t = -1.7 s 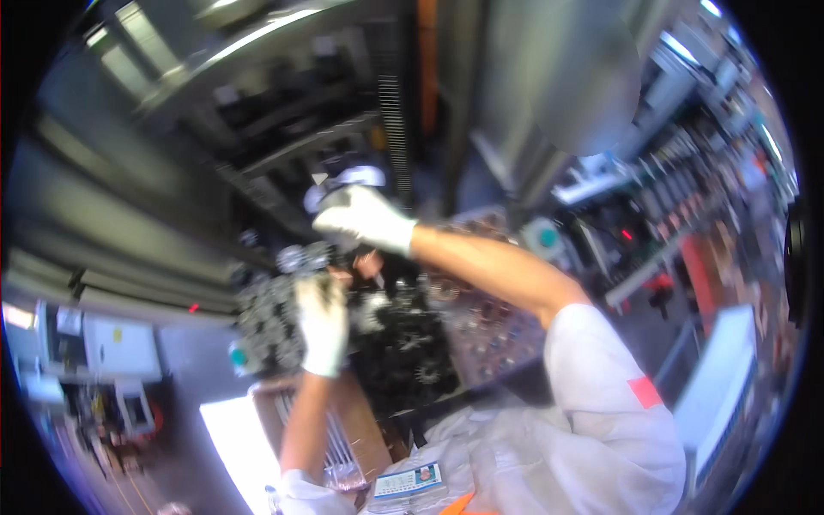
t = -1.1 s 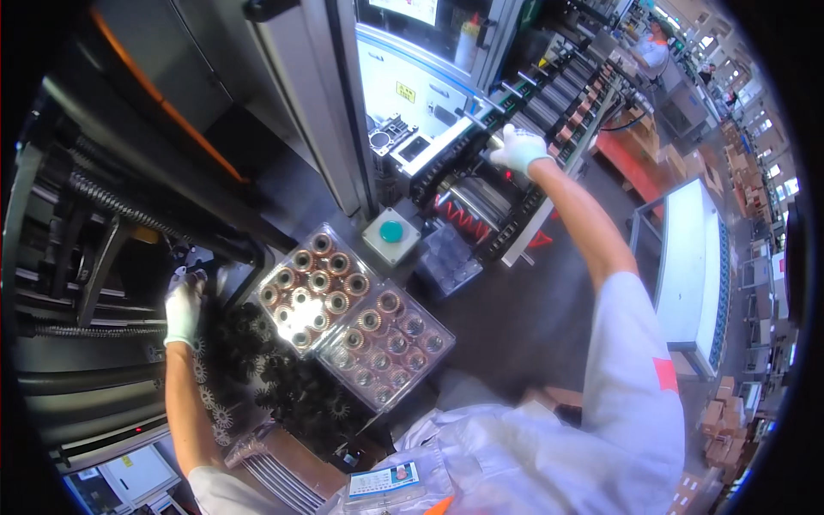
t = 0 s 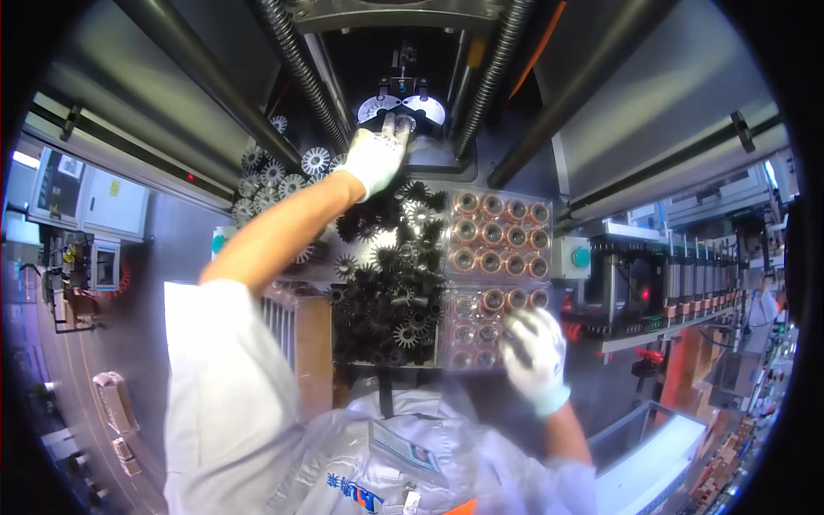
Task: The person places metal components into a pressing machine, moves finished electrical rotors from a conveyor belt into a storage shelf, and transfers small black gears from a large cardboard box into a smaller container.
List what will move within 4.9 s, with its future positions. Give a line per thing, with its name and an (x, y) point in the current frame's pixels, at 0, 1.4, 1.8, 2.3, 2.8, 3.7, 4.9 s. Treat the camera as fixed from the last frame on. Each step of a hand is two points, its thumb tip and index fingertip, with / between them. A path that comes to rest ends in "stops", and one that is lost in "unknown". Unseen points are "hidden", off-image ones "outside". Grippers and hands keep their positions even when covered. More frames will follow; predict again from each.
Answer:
slotted steel rotor core: hidden hidden (301, 245) (305, 251) (353, 102) (393, 58) hidden
black gear-shaped end cap: hidden (366, 233) (358, 219) (405, 70) (404, 94) (401, 103) hidden
black gear-shaped end cap: hidden hidden hidden hidden hidden (390, 251) (406, 91)
left hand: (391, 150)/(404, 120) (271, 260)/(267, 225) (310, 262)/(311, 239) (305, 280)/(289, 263) (351, 129)/(328, 109) (409, 64)/(400, 42) (272, 319)/(265, 305)
right hand: (505, 345)/(510, 323) (371, 243)/(368, 218) (365, 221)/(358, 205) (425, 73)/(414, 54) (430, 106)/(436, 82) (404, 254)/(398, 238) (421, 93)/(416, 78)

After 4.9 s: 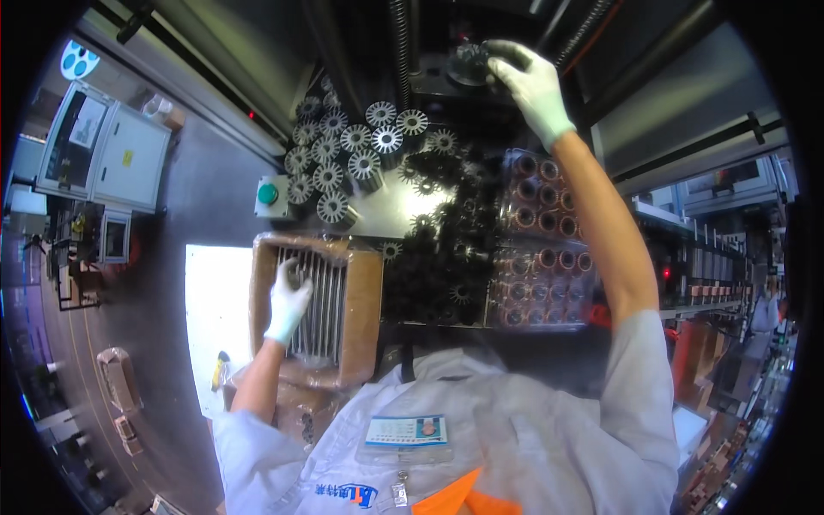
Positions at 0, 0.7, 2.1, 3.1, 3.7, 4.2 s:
copper commutator ring: hidden hidden (531, 257) (617, 288) (698, 293) (705, 320)
steel shaft: (294, 277) (372, 137) hidden hidden hidden hidden
red air blow gun with coiled hose: (668, 333) (668, 333) (668, 333) (685, 348) (718, 370) (740, 325)
left hand: (308, 282)/(300, 268) (395, 171)/(387, 162) (525, 277)/(533, 261) (619, 294)/(611, 286) (702, 298)/(691, 291) (707, 325)/(702, 320)
right hand: (493, 61)/(486, 48) (505, 71)/(477, 44) (611, 260)/(612, 236) (683, 352)/(686, 346) (716, 369)/(716, 368) (738, 322)/(736, 324)

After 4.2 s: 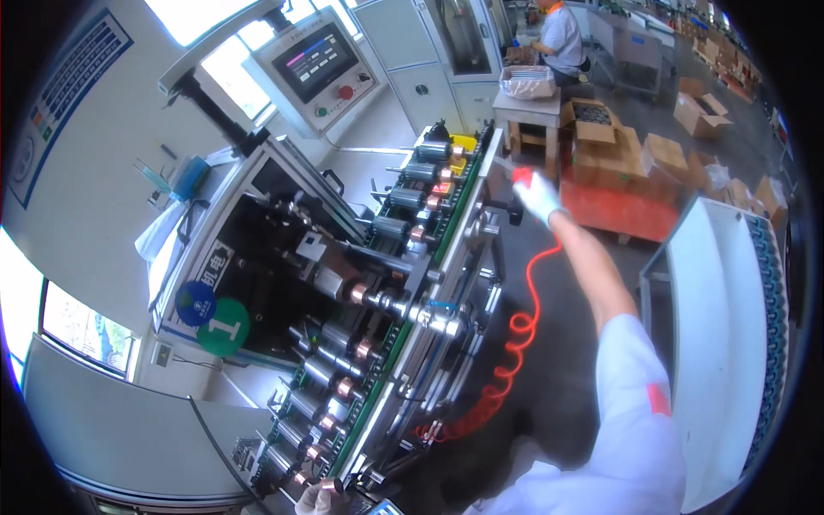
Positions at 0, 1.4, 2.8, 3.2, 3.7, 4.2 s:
assembled steel rotor with shaft: hidden hidden (215, 511) (207, 514) outside (293, 450)
copper commutator ring: (328, 485) outside outside outside outside (200, 513)
red air blow gun with coiled hose: (521, 176) outside hidden hidden outside outside
left hand: (328, 491)/(331, 486) outside outside outside outside (208, 510)/(206, 508)
right hand: (515, 186)/(525, 182) (366, 499)/(361, 481) (204, 512)/(202, 495) (191, 510)/(194, 503) outside (294, 461)/(297, 442)

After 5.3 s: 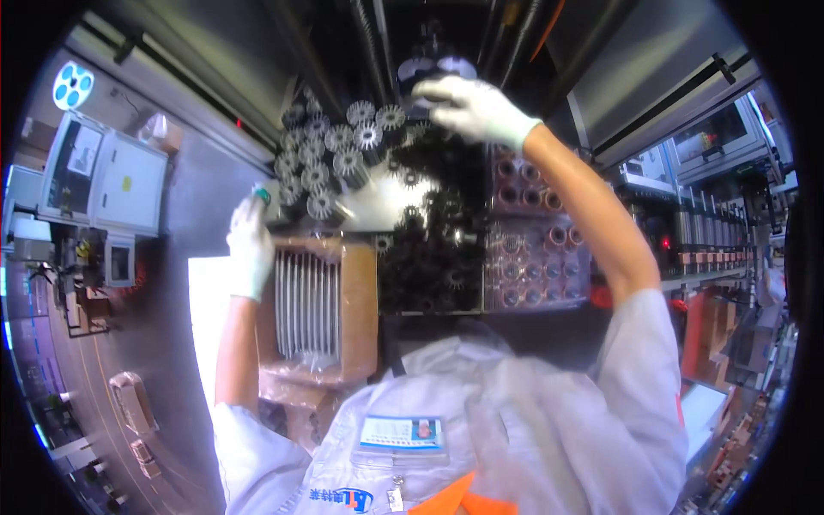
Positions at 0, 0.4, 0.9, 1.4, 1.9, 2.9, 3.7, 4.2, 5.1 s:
slotted steel rotor core: (323, 206) (323, 206) (324, 206) (343, 195) (394, 58) hidden hidden hidden hidden
black gear-shaped end cap: hidden (438, 195) (459, 164) (445, 32) (444, 50) (444, 50) hidden hidden hidden
black gear-shaped end cap: hidden hidden hidden hidden hidden (493, 173) (447, 46) (448, 48) (469, 58)
steel shaft: hidden hidden hidden hidden hidden hidden (298, 293) (344, 158) hidden
left hand: (256, 225)/(259, 195) (261, 217)/(259, 190) (324, 228)/(324, 205) (343, 228)/(327, 211) (408, 75)/(392, 56) (386, 135)/(371, 128) (314, 299)/(309, 290) (366, 186)/(354, 166) outside
right hand: (436, 117)/(419, 92) (448, 206)/(439, 194) (478, 170)/(466, 156) (457, 36)/(454, 18) (438, 108)/(445, 98) (490, 179)/(482, 167) (463, 42)/(455, 29) (468, 60)/(451, 39) (601, 335)/(601, 324)

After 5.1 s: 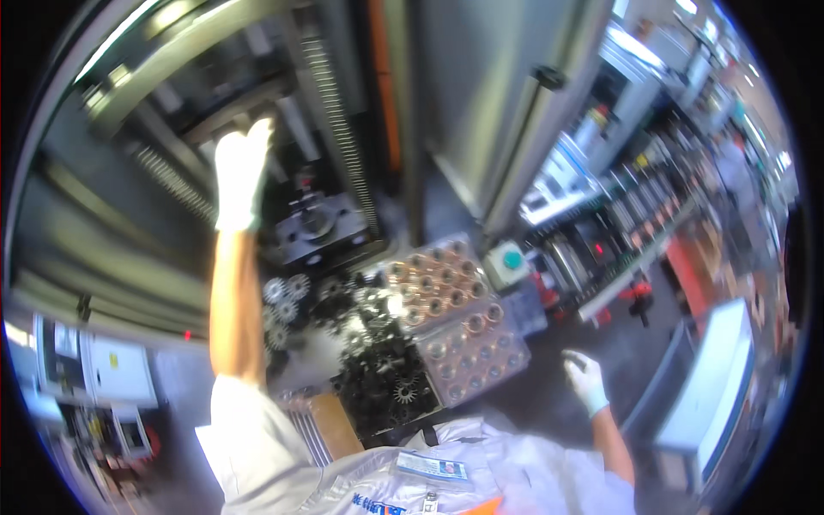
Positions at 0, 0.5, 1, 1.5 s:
left hand: (260, 126)/(249, 149) (510, 268)/(504, 264) (642, 311)/(645, 301) (715, 285)/(709, 263)
right hand: (563, 364)/(560, 354) (571, 365)/(566, 356) (647, 355)/(644, 348) (692, 324)/(688, 322)

